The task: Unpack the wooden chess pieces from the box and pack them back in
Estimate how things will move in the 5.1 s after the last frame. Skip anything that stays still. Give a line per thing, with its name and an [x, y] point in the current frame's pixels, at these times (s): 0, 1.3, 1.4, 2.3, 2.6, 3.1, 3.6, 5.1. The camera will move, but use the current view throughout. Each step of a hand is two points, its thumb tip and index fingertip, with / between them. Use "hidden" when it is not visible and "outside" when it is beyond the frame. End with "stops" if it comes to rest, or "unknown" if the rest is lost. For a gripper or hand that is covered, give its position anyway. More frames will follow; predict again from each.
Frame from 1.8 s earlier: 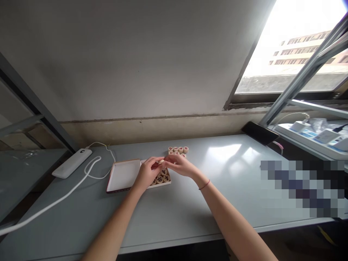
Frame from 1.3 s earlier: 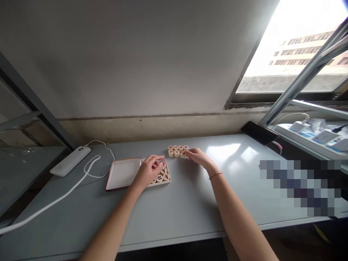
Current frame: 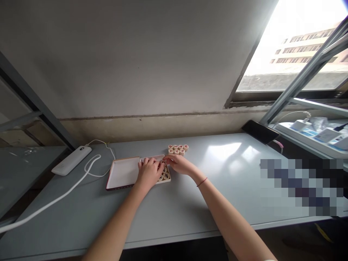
round wooden chess piece, red character: [165, 161] [187, 154] stops
round wooden chess piece, red character: hidden [159, 156] [162, 157] [188, 151] stops
left hand: [163, 164]/[161, 166] [160, 160]/[161, 154] [163, 161]/[162, 154] [162, 163]/[164, 157] [161, 162]/[163, 158] [160, 164]/[163, 163] [148, 165]/[149, 169] [148, 174]/[151, 172]
right hand: [169, 161]/[162, 162] [189, 151]/[189, 153] [181, 149]/[182, 153] [189, 151]/[194, 157] [185, 156]/[193, 159] [183, 153]/[188, 158] [165, 163]/[165, 166] [163, 166]/[161, 166]

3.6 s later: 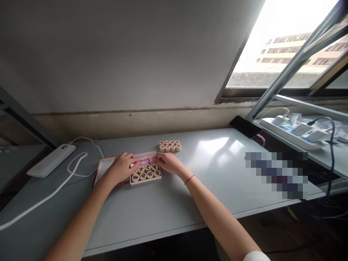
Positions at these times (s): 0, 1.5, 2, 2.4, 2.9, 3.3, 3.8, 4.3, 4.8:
round wooden chess piece, black character: hidden hidden hidden [151, 157] [163, 156] [162, 156] [160, 156] [159, 157] [163, 156]
round wooden chess piece, black character: hidden [135, 172] [136, 172] [145, 158] [142, 156] [152, 159] [164, 153] [163, 156] [163, 152]
left hand: [138, 163]/[139, 166] [137, 172]/[141, 170] [137, 172]/[140, 172] [148, 160]/[149, 156] [145, 160]/[145, 153] [151, 165]/[152, 154] [129, 164]/[135, 157] [127, 163]/[132, 156] [128, 160]/[133, 155]
right hand: [156, 160]/[156, 163] [153, 163]/[151, 163] [148, 169]/[149, 173] [151, 160]/[148, 159] [165, 154]/[172, 160] [153, 157]/[158, 165] [162, 153]/[165, 161] [160, 159]/[160, 157] [163, 156]/[166, 158]

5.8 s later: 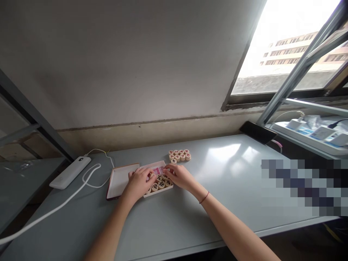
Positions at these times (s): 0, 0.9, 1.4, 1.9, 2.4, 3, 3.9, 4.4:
round wooden chess piece, black character: [164, 173] [180, 165] stops
round wooden chess piece, black character: [151, 177] [156, 167] [179, 162] stops
round wooden chess piece, black character: hidden hidden hidden hidden [166, 175] [167, 175] [186, 163] hidden
round wooden chess piece, black character: hidden hidden hidden hidden hidden hidden [156, 167] [167, 173]
left hand: [153, 175]/[153, 178] [158, 171]/[157, 164] [165, 176]/[163, 164] [160, 174]/[162, 167] [159, 175]/[160, 171] [160, 176]/[161, 177] [159, 171]/[158, 164] [168, 178]/[168, 168]
right hand: [165, 170]/[164, 173] [182, 163]/[191, 170] [177, 162]/[183, 169] [181, 167]/[190, 169] [183, 167]/[186, 171] [169, 172]/[166, 176] [187, 162]/[193, 169] [170, 170]/[175, 176]

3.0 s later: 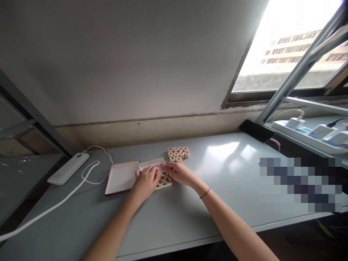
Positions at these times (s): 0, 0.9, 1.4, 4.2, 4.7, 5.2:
round wooden chess piece, black character: [165, 172] [185, 160] hidden [185, 162] stops
round wooden chess piece, black character: hidden [155, 164] [165, 170] [184, 158] stops
left hand: [158, 173]/[160, 174] [158, 168]/[157, 161] [166, 175]/[167, 165] unknown
right hand: [168, 169]/[164, 173] [186, 159]/[192, 166] [169, 167]/[173, 173] [183, 165]/[190, 166] stops

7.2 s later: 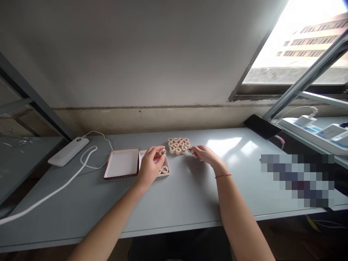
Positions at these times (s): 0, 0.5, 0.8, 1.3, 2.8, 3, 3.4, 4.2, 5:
round wooden chess piece, black character: [163, 152] [169, 155] [178, 151] [190, 150] stops
left hand: [163, 155]/[165, 150] [170, 159]/[169, 153] [170, 160]/[168, 150] [144, 153]/[141, 148] [144, 156]/[147, 151] [150, 163]/[151, 170] [154, 168]/[153, 173] [155, 165]/[153, 169] [154, 157]/[154, 165]
right hand: [194, 149]/[198, 156] [181, 151]/[187, 158] [181, 151]/[187, 157] [191, 151]/[198, 156] [170, 161]/[169, 166] [171, 161]/[170, 167] [171, 161]/[170, 166] [172, 161]/[168, 164] [171, 154]/[168, 153]

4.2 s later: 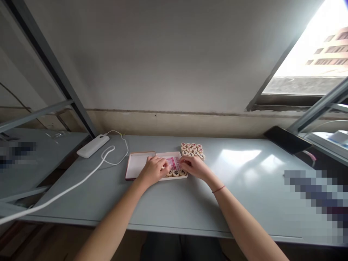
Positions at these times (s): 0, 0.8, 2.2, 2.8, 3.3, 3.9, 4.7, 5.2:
round wooden chess piece, black character: hidden [183, 152] hidden [185, 161] stops
round wooden chess piece, black character: hidden [167, 162] [174, 166] [190, 154] [189, 157] [185, 158] stops
left hand: [168, 165]/[166, 169] [168, 157]/[168, 165] [179, 177]/[174, 147] [167, 156]/[171, 145] [156, 159]/[160, 155] [153, 157]/[156, 155] stops
right hand: [184, 164]/[181, 166] [185, 156]/[181, 155] [178, 164]/[171, 163] [189, 155]/[188, 156] [189, 158]/[192, 162] [186, 164]/[190, 163] [188, 162]/[192, 163] [194, 162]/[191, 163]

